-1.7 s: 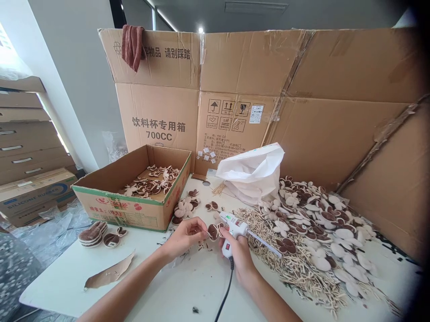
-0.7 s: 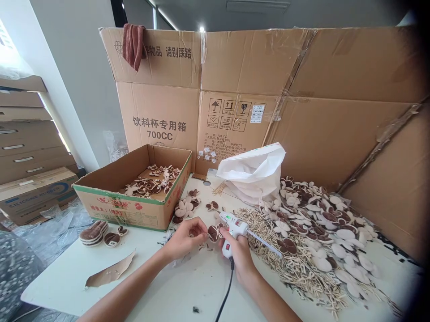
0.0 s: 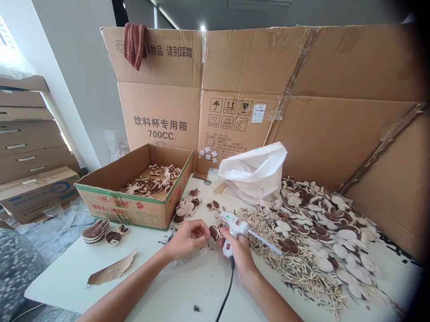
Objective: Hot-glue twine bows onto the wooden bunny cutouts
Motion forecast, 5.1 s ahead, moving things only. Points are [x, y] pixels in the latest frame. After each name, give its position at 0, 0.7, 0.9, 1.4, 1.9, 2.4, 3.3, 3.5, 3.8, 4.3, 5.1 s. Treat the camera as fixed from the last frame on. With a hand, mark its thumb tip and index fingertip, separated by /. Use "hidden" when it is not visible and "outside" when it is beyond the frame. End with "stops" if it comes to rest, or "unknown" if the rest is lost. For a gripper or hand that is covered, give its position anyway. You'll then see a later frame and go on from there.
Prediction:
left hand: [210, 236]/[210, 237] [209, 239]/[209, 238] [209, 239]/[209, 238] [208, 240]/[208, 240] [211, 240]/[209, 241] [213, 241]/[209, 241] [214, 238]/[211, 237] [215, 238]/[211, 243] [215, 238]/[210, 243] [213, 241]/[209, 244] [213, 245]/[212, 248]

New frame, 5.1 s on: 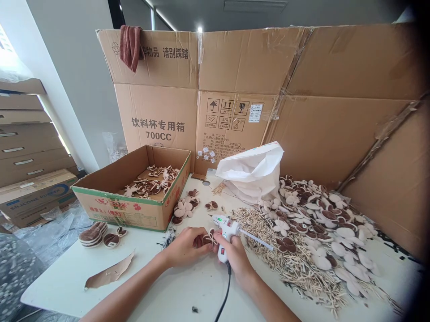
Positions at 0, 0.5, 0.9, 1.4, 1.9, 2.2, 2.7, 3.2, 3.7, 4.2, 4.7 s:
right hand: [214, 231]/[214, 236] [214, 232]/[213, 237] [213, 231]/[213, 238] [212, 233]/[212, 239] [211, 233]/[212, 240] [211, 234]/[211, 240] [210, 235]/[212, 242] [210, 236]/[213, 246] stops

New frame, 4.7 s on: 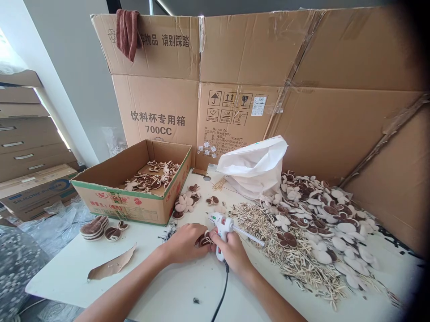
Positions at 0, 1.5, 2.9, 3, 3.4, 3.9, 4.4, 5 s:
white hot glue gun: [223, 232] [223, 232] [222, 232] [221, 232] [221, 232] [225, 231] [230, 228] [232, 228]
brown bunny cutout with twine bow: [206, 239] [205, 239] [205, 240] [204, 241] [204, 241] [207, 237] [211, 230] [212, 227]
left hand: [207, 245]/[204, 245] [210, 246]/[204, 244] [210, 248]/[205, 244] [210, 248]/[205, 244] [210, 247]/[204, 244] [210, 244]/[204, 245] [214, 237]/[208, 243] [212, 234]/[208, 240]
right hand: [211, 231]/[213, 241] [210, 231]/[214, 242] [210, 232]/[213, 242] [210, 232]/[213, 242] [210, 232]/[214, 244] [214, 228]/[216, 236] [218, 223]/[218, 230] [219, 221]/[219, 232]

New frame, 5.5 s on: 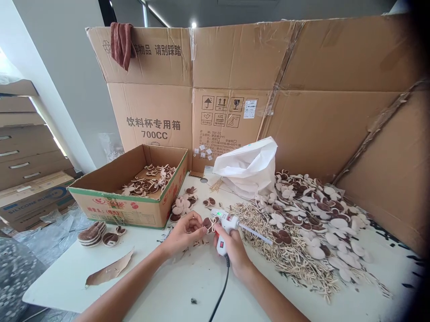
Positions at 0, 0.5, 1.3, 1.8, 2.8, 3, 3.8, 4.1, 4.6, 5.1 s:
left hand: [207, 228]/[203, 226] [206, 224]/[203, 223] [206, 223]/[204, 225] [204, 222]/[204, 226] [205, 224]/[204, 227] [206, 225]/[206, 229] [206, 226]/[205, 229] [205, 224]/[204, 228] [206, 224]/[204, 227] [203, 220]/[194, 220]

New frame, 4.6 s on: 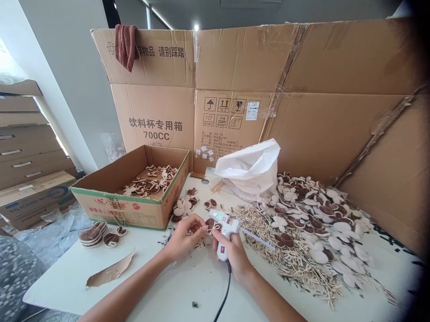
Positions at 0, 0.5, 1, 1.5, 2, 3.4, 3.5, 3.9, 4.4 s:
left hand: [208, 226]/[205, 229] [205, 221]/[196, 222] [207, 224]/[206, 237] [207, 225]/[203, 237] [197, 215]/[205, 237] [195, 210]/[198, 220] [193, 210]/[194, 223] [198, 212]/[199, 226] [191, 208]/[192, 223]

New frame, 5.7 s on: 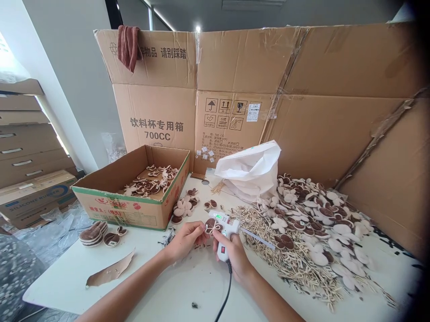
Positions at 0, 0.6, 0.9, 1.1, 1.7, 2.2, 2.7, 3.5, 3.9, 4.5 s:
left hand: [206, 224]/[207, 239] [203, 231]/[200, 239] [203, 233]/[202, 240] [201, 233]/[201, 238] [205, 222]/[205, 225] [199, 216]/[199, 227] [202, 217]/[200, 229] [204, 220]/[206, 227] [200, 216]/[203, 224] [204, 221]/[202, 230]

